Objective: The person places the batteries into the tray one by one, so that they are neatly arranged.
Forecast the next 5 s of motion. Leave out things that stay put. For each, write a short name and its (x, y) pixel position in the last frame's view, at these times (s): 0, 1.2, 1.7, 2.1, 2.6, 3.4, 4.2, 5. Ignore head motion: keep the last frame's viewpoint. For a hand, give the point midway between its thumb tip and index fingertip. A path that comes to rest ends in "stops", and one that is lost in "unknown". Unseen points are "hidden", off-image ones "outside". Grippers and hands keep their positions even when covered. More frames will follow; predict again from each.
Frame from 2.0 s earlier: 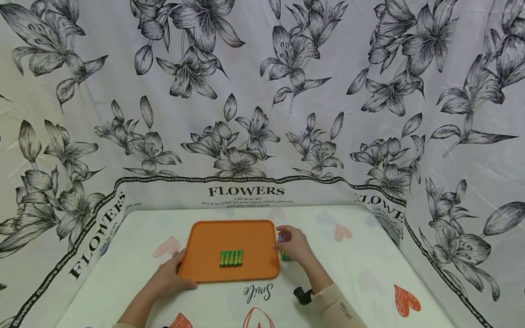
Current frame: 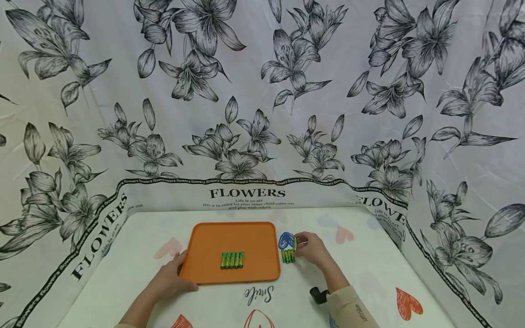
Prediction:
green battery: (295, 244) (262, 246) (251, 252) (248, 256) (246, 258) stops
right hand: (288, 248) (255, 250) (243, 255) (239, 260) (237, 262) (251, 246) (286, 254) (287, 258)

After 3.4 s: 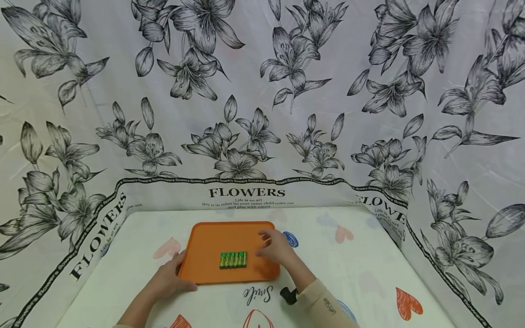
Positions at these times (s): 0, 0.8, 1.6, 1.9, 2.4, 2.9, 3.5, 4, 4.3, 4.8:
green battery: (292, 255) (292, 255) (293, 255) (292, 249) (277, 245) (259, 253) (250, 259) stops
right hand: (251, 246) (286, 254) (286, 258) (285, 252) (269, 247) (251, 255) (241, 262) (240, 262) (242, 260) (260, 249)

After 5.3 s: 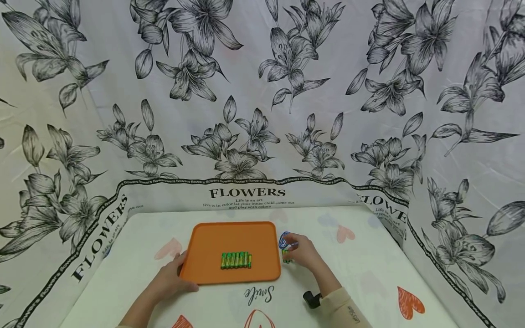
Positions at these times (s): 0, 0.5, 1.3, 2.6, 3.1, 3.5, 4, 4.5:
green battery: (290, 256) (290, 256) (292, 252) (259, 255) (254, 260) stops
right hand: (277, 250) (285, 257) (286, 256) (251, 257) (246, 263) (244, 263) (255, 250) (278, 244)

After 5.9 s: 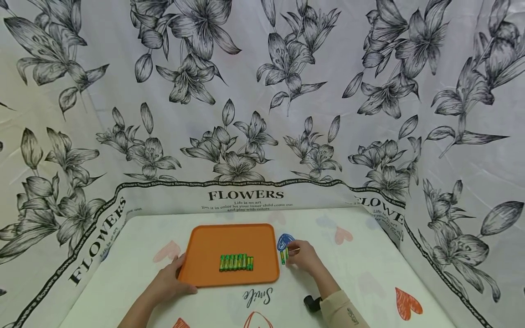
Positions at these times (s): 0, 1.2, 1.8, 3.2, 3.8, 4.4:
green battery: (286, 254) (259, 257) (255, 262) stops
green battery: (282, 259) (282, 259) (282, 259) (282, 259) (282, 255) (262, 255)
right hand: (281, 256) (251, 260) (248, 266) (276, 259) (273, 258) (254, 258)

